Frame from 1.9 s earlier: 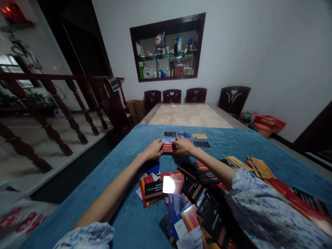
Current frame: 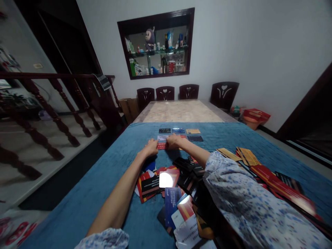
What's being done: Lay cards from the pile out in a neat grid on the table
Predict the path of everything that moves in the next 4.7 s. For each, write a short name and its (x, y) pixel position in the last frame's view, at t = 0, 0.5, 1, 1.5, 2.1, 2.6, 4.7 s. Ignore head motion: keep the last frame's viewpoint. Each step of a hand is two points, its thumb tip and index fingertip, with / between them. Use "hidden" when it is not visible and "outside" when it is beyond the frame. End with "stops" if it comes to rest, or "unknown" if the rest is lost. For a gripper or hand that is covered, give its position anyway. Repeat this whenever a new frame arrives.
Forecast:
black card with white text: (182, 163) (182, 163) (182, 163) (183, 162) (180, 163) (178, 164) (176, 155)
left hand: (156, 150)/(158, 147) (158, 149)/(159, 147) (158, 152)/(162, 149) (175, 163)/(183, 160) (169, 166)/(183, 165) (169, 166)/(182, 166) unknown
right hand: (170, 150)/(168, 146) (177, 143)/(175, 142) (185, 154)/(184, 151) (193, 172)/(188, 165) (189, 173)/(184, 169) (184, 172)/(182, 169) (184, 155)/(179, 150)

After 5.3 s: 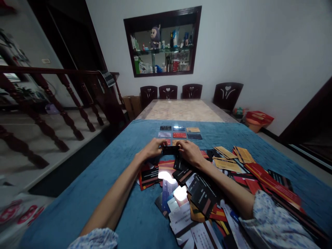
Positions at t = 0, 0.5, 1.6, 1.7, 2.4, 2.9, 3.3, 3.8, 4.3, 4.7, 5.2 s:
black card with white text: (171, 149) (172, 148) (173, 144) (173, 144) (168, 137) (166, 128) stops
left hand: (161, 149)/(167, 148) (163, 153)/(169, 145) (164, 152)/(168, 143) (165, 152)/(168, 143) (161, 144)/(165, 137) (159, 134)/(163, 130) (160, 131)/(163, 128) stops
right hand: (180, 150)/(176, 145) (180, 153)/(176, 144) (180, 150)/(176, 140) (180, 151)/(176, 141) (174, 144)/(173, 137) (173, 134)/(171, 130) (172, 131)/(171, 128) stops

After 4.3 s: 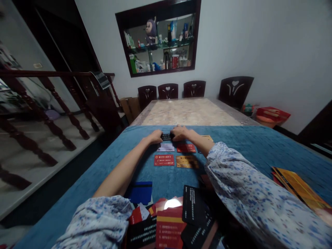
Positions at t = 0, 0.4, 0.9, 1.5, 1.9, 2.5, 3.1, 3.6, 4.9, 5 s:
blue card with white text: (141, 193) (141, 193) (141, 193) (141, 193) (141, 193) (141, 193) (137, 197) (139, 197) (141, 182) (141, 183)
left hand: (160, 141)/(163, 139) (160, 142)/(162, 139) (160, 141)/(162, 136) (154, 145)/(156, 145) (149, 150)/(153, 153) (140, 170)/(145, 174) (128, 194)/(138, 187) (129, 198)/(139, 188) (130, 181)/(139, 173) (131, 181)/(140, 172)
right hand: (174, 140)/(172, 136) (174, 140)/(173, 137) (173, 141)/(172, 137) (173, 136)/(173, 138) (169, 146)/(169, 150) (156, 170)/(155, 172) (153, 199)/(145, 188) (152, 199)/(145, 186) (154, 174)/(150, 171) (156, 174)/(150, 170)

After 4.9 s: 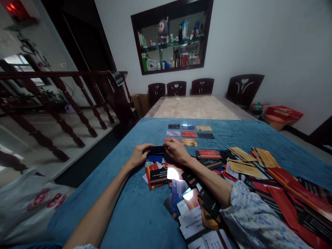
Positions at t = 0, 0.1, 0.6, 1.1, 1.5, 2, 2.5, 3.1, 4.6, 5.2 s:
blue card with white text: (157, 149) (157, 150) (159, 151) (159, 146) (163, 144) (161, 150) (162, 149) (162, 147) (175, 138) (184, 131)
left hand: (149, 151)/(155, 147) (150, 151)/(155, 146) (150, 151)/(155, 148) (154, 149)/(157, 148) (152, 148)/(155, 143) (154, 152)/(161, 146) (156, 153)/(161, 144) (154, 150)/(158, 141) (169, 144)/(172, 138) (178, 138)/(181, 132)
right hand: (165, 147)/(162, 146) (166, 147)/(162, 145) (167, 151)/(165, 149) (165, 147)/(164, 147) (168, 142)/(165, 141) (165, 147)/(164, 146) (169, 151)/(166, 144) (170, 152)/(166, 142) (182, 144)/(180, 138) (190, 137)/(189, 133)

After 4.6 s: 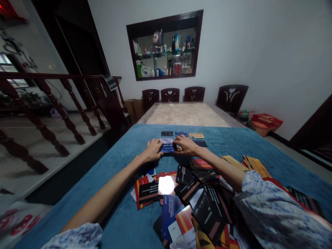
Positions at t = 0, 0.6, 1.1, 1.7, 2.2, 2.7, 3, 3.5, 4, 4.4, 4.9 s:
blue card with white text: (168, 147) (177, 140) (181, 133) (181, 132) (181, 132) (181, 132) (181, 132) (181, 135) stops
left hand: (162, 153)/(165, 147) (171, 146)/(175, 140) (176, 138)/(178, 135) (176, 137)/(178, 134) (175, 138)/(177, 136) (175, 137)/(176, 135) (175, 138)/(176, 135) (174, 134)/(175, 131) (167, 139)/(169, 139) (163, 146)/(164, 147) (149, 159)/(152, 160)
right hand: (175, 153)/(174, 147) (184, 146)/(183, 141) (187, 138)/(185, 134) (187, 137)/(185, 134) (188, 137)/(186, 135) (188, 137)/(186, 135) (189, 137)/(186, 134) (187, 134)/(185, 131) (181, 137)/(181, 138) (173, 145)/(173, 147) (162, 157)/(162, 158)

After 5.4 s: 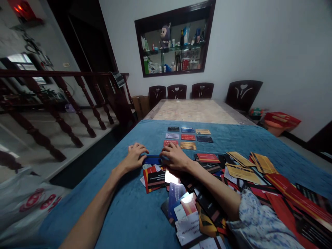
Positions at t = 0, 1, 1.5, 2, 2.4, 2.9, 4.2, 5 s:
blue card with white text: (153, 160) (154, 159) (157, 156) (159, 153) (159, 153) (161, 150) stops
left hand: (146, 156)/(150, 155) (149, 162)/(152, 160) (151, 155)/(153, 158) (150, 153)/(155, 150) (149, 154)/(154, 150) (153, 153)/(156, 152) (154, 152)/(157, 150) (154, 154)/(158, 147)
right hand: (164, 162)/(160, 157) (162, 164)/(159, 158) (165, 155)/(162, 155) (167, 153)/(162, 148) (169, 155)/(164, 149) (167, 149)/(165, 149) (169, 153)/(164, 148) (171, 156)/(165, 145)

